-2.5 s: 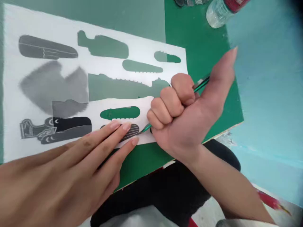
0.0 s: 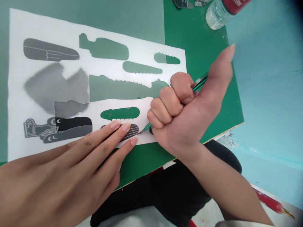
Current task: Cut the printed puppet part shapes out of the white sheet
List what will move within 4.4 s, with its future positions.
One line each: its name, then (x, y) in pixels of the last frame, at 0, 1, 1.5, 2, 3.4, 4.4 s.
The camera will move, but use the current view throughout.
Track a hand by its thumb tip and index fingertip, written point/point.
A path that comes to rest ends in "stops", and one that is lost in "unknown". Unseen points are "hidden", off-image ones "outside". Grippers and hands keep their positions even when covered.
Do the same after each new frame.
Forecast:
green craft knife: (176, 103) (181, 102) (179, 138) (179, 138) (181, 140) (182, 141)
left hand: (107, 175)/(131, 150) (111, 173)/(131, 146) (111, 179)/(130, 149) (113, 182)/(130, 147) stops
right hand: (215, 53)/(188, 99) (251, 22)/(209, 102) (153, 139)/(143, 132) (154, 140)/(144, 132) (156, 138)/(149, 133) (156, 137)/(150, 134)

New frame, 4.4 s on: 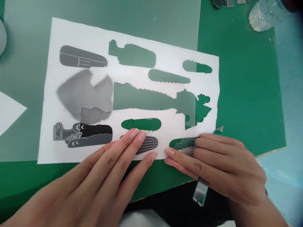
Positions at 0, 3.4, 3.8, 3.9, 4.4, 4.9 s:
green craft knife: (209, 166) (210, 167) (210, 166) (209, 165) hidden (195, 110)

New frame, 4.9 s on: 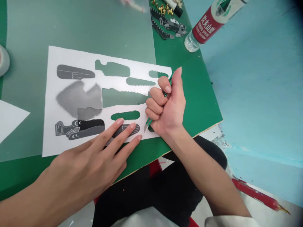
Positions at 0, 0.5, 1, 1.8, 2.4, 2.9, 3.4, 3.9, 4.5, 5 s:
green craft knife: (160, 101) (161, 103) (164, 103) (156, 100) (159, 100) (160, 102) (158, 107) (164, 111) stops
left hand: (118, 158)/(140, 138) (119, 161)/(138, 140) (121, 161)/(138, 139) (117, 166)/(136, 142) (118, 169)/(135, 145) (114, 165)/(134, 143) (117, 166)/(134, 142) unknown
right hand: (184, 63)/(163, 92) (193, 66)/(173, 100) (191, 59)/(178, 93) (174, 51)/(165, 80) (186, 53)/(167, 94) (185, 59)/(167, 97) (180, 62)/(168, 100) (191, 64)/(173, 105) (193, 67)/(171, 103) (190, 67)/(173, 103)

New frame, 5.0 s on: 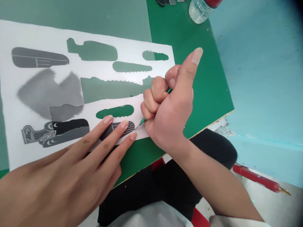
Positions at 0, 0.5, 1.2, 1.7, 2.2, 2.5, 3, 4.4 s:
green craft knife: (160, 102) (159, 101) (151, 96) (151, 96) (151, 95) (152, 95) (153, 95) (138, 105)
left hand: (109, 167)/(129, 141) (112, 169)/(130, 140) (114, 166)/(132, 139) (112, 165)/(131, 139) (112, 165)/(131, 139) (112, 167)/(129, 140) (112, 167)/(129, 139) (115, 153)/(129, 128)
right hand: (202, 28)/(175, 92) (204, 23)/(174, 91) (169, 35)/(163, 80) (170, 32)/(163, 81) (166, 33)/(166, 83) (167, 22)/(164, 76) (167, 14)/(165, 83) (132, 82)/(128, 94)

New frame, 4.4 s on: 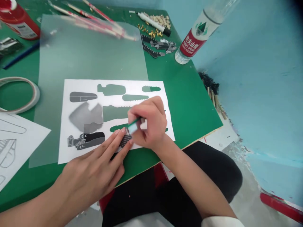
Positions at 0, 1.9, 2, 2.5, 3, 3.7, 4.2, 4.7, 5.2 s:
green craft knife: (136, 125) hidden (117, 113) (114, 123) (117, 124) (116, 123) stops
left hand: (121, 157)/(131, 139) (105, 214)/(111, 203) (110, 186)/(115, 167) (113, 171)/(117, 147) (115, 169)/(117, 146) (115, 169)/(116, 147) (114, 169)/(116, 148) (113, 170)/(118, 151) (114, 170)/(119, 150)

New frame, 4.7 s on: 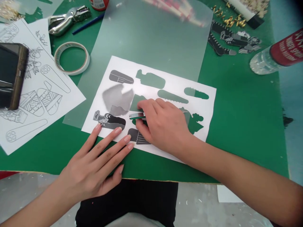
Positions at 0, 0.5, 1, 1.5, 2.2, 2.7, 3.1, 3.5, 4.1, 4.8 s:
left hand: (120, 160)/(132, 146) (121, 160)/(133, 145) (135, 179)/(145, 161) (147, 183)/(155, 166) (147, 179)/(152, 149) (139, 181)/(146, 152) (143, 181)/(146, 145) (144, 180)/(149, 146) (141, 182)/(153, 155) (144, 177)/(150, 147)
right hand: (140, 115)/(141, 111) (139, 115)/(141, 111) (139, 115)/(141, 111) (141, 115)/(141, 112) (146, 113)/(142, 114) stops

